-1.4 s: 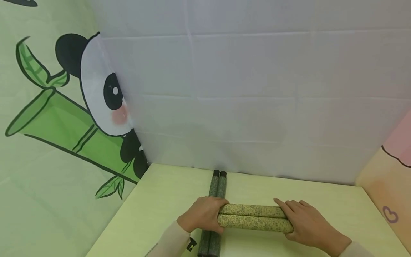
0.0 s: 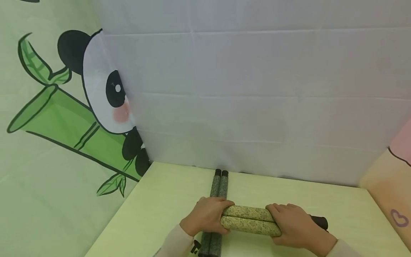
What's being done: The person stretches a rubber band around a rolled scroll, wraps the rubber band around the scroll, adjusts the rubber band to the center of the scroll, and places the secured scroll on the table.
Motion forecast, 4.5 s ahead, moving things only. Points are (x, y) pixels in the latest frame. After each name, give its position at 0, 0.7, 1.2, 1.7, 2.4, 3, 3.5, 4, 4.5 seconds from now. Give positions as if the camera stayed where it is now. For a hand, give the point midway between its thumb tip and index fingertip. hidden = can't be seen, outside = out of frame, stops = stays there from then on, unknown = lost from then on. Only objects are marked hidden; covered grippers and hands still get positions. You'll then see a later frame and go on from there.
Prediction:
right hand: (263, 223) (265, 222) (266, 220) (257, 223) (259, 220) (254, 218) (248, 220) (257, 219) (251, 217)

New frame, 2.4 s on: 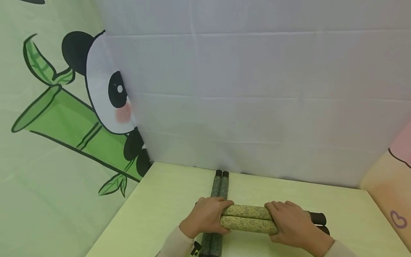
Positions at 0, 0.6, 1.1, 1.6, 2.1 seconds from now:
yellow patterned rolled scroll: (259, 219) (257, 219) (263, 220) (259, 219) (268, 220)
right hand: (260, 220) (255, 218) (248, 220) (258, 219) (252, 218)

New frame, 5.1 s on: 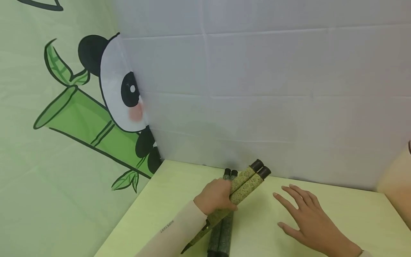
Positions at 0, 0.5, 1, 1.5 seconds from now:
yellow patterned rolled scroll: (223, 204) (206, 200) (194, 206) (195, 206)
left hand: (227, 205) (210, 193) (198, 194) (199, 196)
right hand: (270, 207) (282, 201) (286, 210) (291, 214)

